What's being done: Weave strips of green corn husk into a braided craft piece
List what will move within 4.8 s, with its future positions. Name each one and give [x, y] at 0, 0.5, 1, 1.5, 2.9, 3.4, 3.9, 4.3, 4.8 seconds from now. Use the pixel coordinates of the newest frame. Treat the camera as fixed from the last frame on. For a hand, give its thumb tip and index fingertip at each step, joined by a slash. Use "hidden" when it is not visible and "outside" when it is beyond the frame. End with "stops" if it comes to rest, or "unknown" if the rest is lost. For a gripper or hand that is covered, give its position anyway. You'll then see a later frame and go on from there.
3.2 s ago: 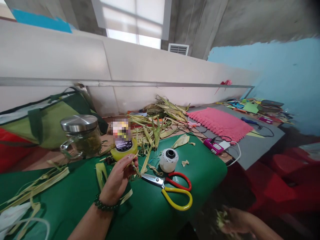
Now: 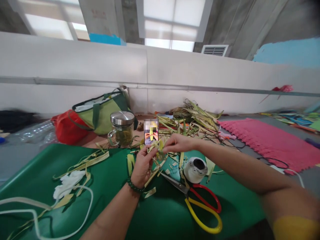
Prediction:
white thread spool: [195, 170] [195, 170] [195, 170] [195, 170] [195, 170] [195, 170] [195, 170] [201, 150] [248, 117]
bunch of thin corn husk strips: [156, 156] [151, 154] [157, 156] [149, 156] [157, 172] [152, 171] [146, 170] stops
long pale corn husk strip: [154, 175] [154, 175] [154, 175] [154, 175] [168, 173] [163, 167] [157, 161] [155, 164] [157, 168]
left hand: [159, 147]/[156, 147] [154, 146]/[154, 147] [163, 150]/[159, 144] [149, 144]/[146, 145] [172, 167]/[169, 166] unknown
right hand: [164, 148]/[168, 151] [175, 143]/[176, 143] [169, 148]/[173, 151] [182, 144]/[180, 142] [180, 141]/[181, 142] [213, 137]/[214, 140] [238, 205]/[221, 185] [202, 158]/[197, 139] [245, 122]/[258, 114]

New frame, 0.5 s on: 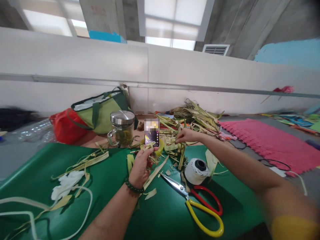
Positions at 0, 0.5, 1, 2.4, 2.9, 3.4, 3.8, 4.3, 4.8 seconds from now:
white thread spool: [197, 171] [197, 171] [197, 171] [197, 171] [197, 171] [197, 171] [202, 151] [250, 119] [223, 151]
bunch of thin corn husk strips: [151, 155] [158, 157] [150, 157] [157, 174] [153, 173] [147, 171] [145, 171] [146, 172] [139, 170]
long pale corn husk strip: [157, 172] [157, 172] [157, 172] [169, 175] [165, 170] [159, 163] [156, 166] [159, 171] [146, 152]
left hand: [155, 147]/[155, 147] [165, 151]/[160, 145] [150, 145]/[147, 145] [173, 168]/[170, 167] unknown
right hand: [176, 144]/[177, 144] [170, 149]/[174, 152] [183, 145]/[180, 143] [181, 142]/[183, 143] [215, 138]/[216, 141] [240, 208]/[222, 188] [203, 160]/[198, 139] [248, 124]/[261, 116] [223, 156]/[218, 150]

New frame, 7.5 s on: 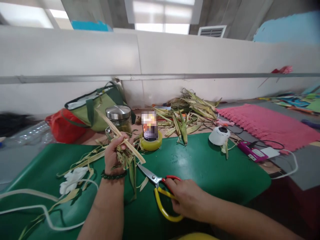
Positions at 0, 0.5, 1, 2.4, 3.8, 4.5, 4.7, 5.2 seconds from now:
red and yellow handled scissors: [162, 187] [170, 163] [169, 164] [191, 151] stops
bunch of thin corn husk strips: [126, 158] [125, 159] [121, 160] [117, 162] [160, 164] [163, 159] [166, 153] [165, 158]
long pale corn husk strip: [121, 137] [121, 136] [116, 138] [111, 139] [167, 155] [171, 162] hidden hidden
left hand: [126, 137]/[125, 140] [125, 137]/[125, 140] [121, 139]/[121, 142] [116, 140]/[116, 144] [171, 150]/[166, 153] [171, 152]/[169, 146] [172, 155]/[170, 143] [161, 139]/[163, 148]
right hand: [175, 197]/[165, 183] [151, 184]/[147, 178] [183, 173]/[172, 162] [158, 176]/[151, 173] [175, 154]/[178, 156] [176, 146]/[177, 144] [165, 157]/[166, 148] [163, 150]/[161, 150]

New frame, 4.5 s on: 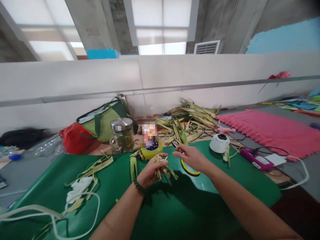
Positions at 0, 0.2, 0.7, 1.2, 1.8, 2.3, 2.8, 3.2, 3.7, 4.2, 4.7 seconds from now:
bunch of thin corn husk strips: [162, 168] [165, 161] [164, 167] [182, 145] hidden hidden hidden hidden hidden hidden hidden
green corn husk leaf: [134, 169] [134, 169] [134, 169] [134, 169] [135, 180] [142, 188] [154, 160] [155, 155] [155, 157] [146, 155] [136, 162]
left hand: [169, 160]/[168, 155] [170, 163]/[168, 151] [160, 148]/[163, 157] [158, 151]/[155, 146] [134, 165]/[126, 171] [147, 176]/[142, 183] [154, 163]/[152, 165] [153, 163]/[152, 161] [154, 166]/[154, 165] [142, 159]/[145, 162] [129, 155]/[141, 155]
right hand: [175, 155]/[176, 153] [164, 166]/[165, 156] [162, 159]/[161, 159] [180, 149]/[179, 149] [177, 155]/[176, 150] [143, 167]/[147, 168] [152, 157]/[153, 156] [151, 157]/[154, 158] [154, 156]/[156, 156] [166, 140]/[165, 148] [161, 152]/[161, 147]

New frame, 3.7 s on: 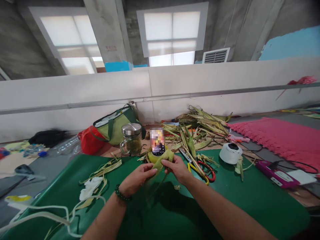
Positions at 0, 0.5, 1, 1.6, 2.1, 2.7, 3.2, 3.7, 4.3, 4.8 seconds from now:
green corn husk leaf: [162, 161] [154, 159] [144, 164] [155, 174] [137, 165] [127, 180] stops
narrow green husk strip: hidden [173, 168] [177, 166] [177, 170] [177, 173] stops
whole corn husk cluster: hidden hidden hidden hidden hidden [179, 121] [180, 110] [187, 113] [175, 158] [172, 156]
left hand: [160, 171]/[161, 171] [150, 163]/[152, 166] [137, 158]/[149, 159] [156, 162]/[154, 162] [137, 152]/[139, 157] [138, 155]/[137, 147] [140, 157]/[141, 152] [147, 159]/[147, 153] [171, 159]/[175, 162] [165, 159]/[165, 157]
right hand: [161, 161]/[163, 161] [173, 146]/[172, 154] [168, 158]/[168, 153] [155, 172]/[162, 175] [151, 183]/[154, 184] [171, 123]/[172, 121] [181, 109]/[183, 108] [192, 102]/[197, 106] [181, 147]/[185, 153] [181, 148]/[183, 155]

